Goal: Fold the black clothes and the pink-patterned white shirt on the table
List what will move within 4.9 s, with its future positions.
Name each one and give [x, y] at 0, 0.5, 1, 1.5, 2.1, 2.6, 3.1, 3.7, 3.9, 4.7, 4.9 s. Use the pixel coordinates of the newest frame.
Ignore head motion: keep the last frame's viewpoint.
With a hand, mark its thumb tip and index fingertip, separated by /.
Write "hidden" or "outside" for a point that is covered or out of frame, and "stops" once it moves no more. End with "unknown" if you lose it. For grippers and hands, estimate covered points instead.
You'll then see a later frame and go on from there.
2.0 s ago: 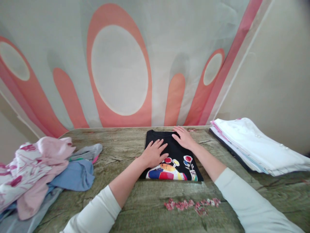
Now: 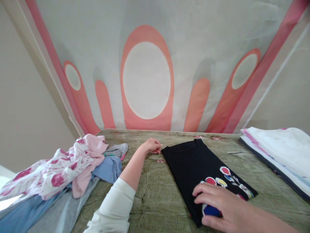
black T-shirt with colorful print: [200, 170] [200, 165] [195, 165] [197, 166] [197, 169] [200, 171] [199, 169] [196, 171] stops
left hand: [163, 146]/[162, 149] [168, 150]/[166, 151] [165, 147]/[166, 148] [164, 145]/[165, 146] [169, 147]/[166, 147] [171, 142]/[169, 143] [171, 144]/[169, 145] [245, 227]/[238, 197] [235, 215]/[236, 195] [184, 188]/[193, 178] [172, 197]/[189, 183]
right hand: [207, 223]/[196, 208] [192, 192]/[188, 190] [194, 175]/[188, 165] [197, 224]/[177, 192] [200, 142]/[197, 140] [208, 142]/[208, 144] [205, 140]/[206, 142] [202, 169]/[193, 165] [203, 172]/[192, 159] [215, 152]/[209, 143] [208, 168]/[198, 157]

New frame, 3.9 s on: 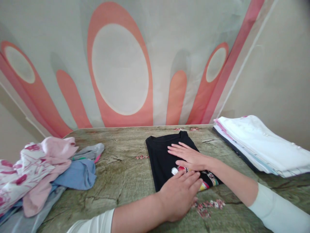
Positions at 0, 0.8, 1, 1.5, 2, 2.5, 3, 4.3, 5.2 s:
left hand: [201, 199]/[204, 181] [160, 182]/[170, 171] [147, 194]/[165, 177] [160, 210]/[167, 180] [170, 218]/[167, 179] [165, 207]/[167, 178] unknown
right hand: [178, 164]/[168, 153] [190, 143]/[186, 135] [183, 159]/[175, 150] [185, 146]/[184, 135] [155, 148]/[152, 139] [175, 159]/[171, 146] [193, 151]/[189, 142] [196, 143]/[193, 142] [201, 141]/[195, 137]

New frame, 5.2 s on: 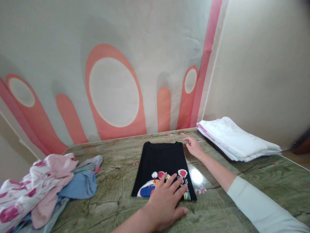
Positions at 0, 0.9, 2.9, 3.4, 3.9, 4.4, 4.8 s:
black T-shirt with colorful print: [164, 165] [164, 165] [173, 160] [206, 134] [237, 127] [195, 132] [195, 132]
left hand: [190, 214]/[189, 186] [161, 175]/[161, 163] [153, 144]/[155, 145] [178, 123]/[179, 124] [202, 115]/[201, 116] [181, 144]/[181, 144] [136, 163]/[139, 160]
right hand: [187, 143]/[182, 140] [165, 174]/[161, 160] [198, 167]/[194, 163] [232, 135]/[228, 128] [272, 129]/[270, 127] [247, 125]/[247, 123] [165, 156]/[163, 153]

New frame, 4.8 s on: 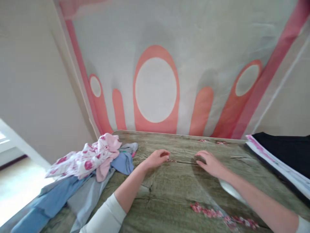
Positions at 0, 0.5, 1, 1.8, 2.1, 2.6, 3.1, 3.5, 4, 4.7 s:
pink-patterned white shirt: [82, 161] [73, 165] [96, 164] [139, 163] [136, 163] [140, 144] [192, 155] [198, 161] [193, 165] [195, 163]
blue garment: [121, 163] [121, 163] [121, 163] [121, 163] [121, 163] [135, 171] [115, 169] [109, 172] stops
gray garment: [92, 197] [92, 197] [92, 197] [92, 197] [92, 197] [112, 196] [132, 187] [124, 177] stops
left hand: [169, 158]/[171, 156] [124, 150]/[117, 140] unknown
right hand: [199, 160]/[196, 156] [192, 164]/[189, 160] [192, 164]/[189, 160] [187, 161]/[183, 156] [155, 175]/[149, 152] [161, 132]/[156, 132] [205, 150]/[202, 152] [211, 154]/[208, 147] [210, 162]/[210, 165] [220, 149]/[222, 146]

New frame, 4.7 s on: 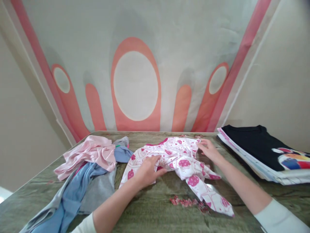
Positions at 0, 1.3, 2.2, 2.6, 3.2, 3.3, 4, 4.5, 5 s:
pink-patterned white shirt: [173, 161] [182, 175] [180, 173] [179, 166] [179, 162] [178, 163] [181, 171] [186, 170] [191, 177]
left hand: [163, 170]/[162, 158] [179, 229]/[193, 230] [160, 147]/[160, 139] [158, 139]/[158, 134] [176, 161]/[175, 149] [174, 161]/[173, 150] [156, 198]/[163, 187] [145, 186]/[146, 184] [167, 172]/[169, 160]
right hand: [197, 144]/[199, 141] [210, 149]/[208, 140] [194, 151]/[193, 144] [193, 147]/[192, 141] [184, 157]/[180, 148] [186, 158]/[183, 148] [215, 167]/[215, 163] [221, 169]/[217, 161] [225, 171]/[220, 163]

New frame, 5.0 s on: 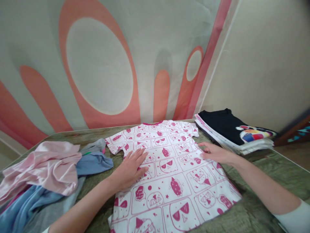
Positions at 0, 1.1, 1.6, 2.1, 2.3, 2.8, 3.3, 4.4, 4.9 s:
pink-patterned white shirt: [170, 172] [156, 176] [156, 176] [156, 176] [156, 176] [156, 176] [157, 175] [154, 181] [149, 163]
left hand: [147, 168]/[149, 155] [144, 169]/[144, 154] [121, 150]/[124, 144] [112, 148]/[115, 139] [125, 150]/[129, 142] [127, 153]/[129, 146] [123, 156]/[122, 158] [119, 161]/[118, 164] [117, 161]/[117, 164]
right hand: [201, 154]/[197, 147] [191, 151]/[192, 140] unknown

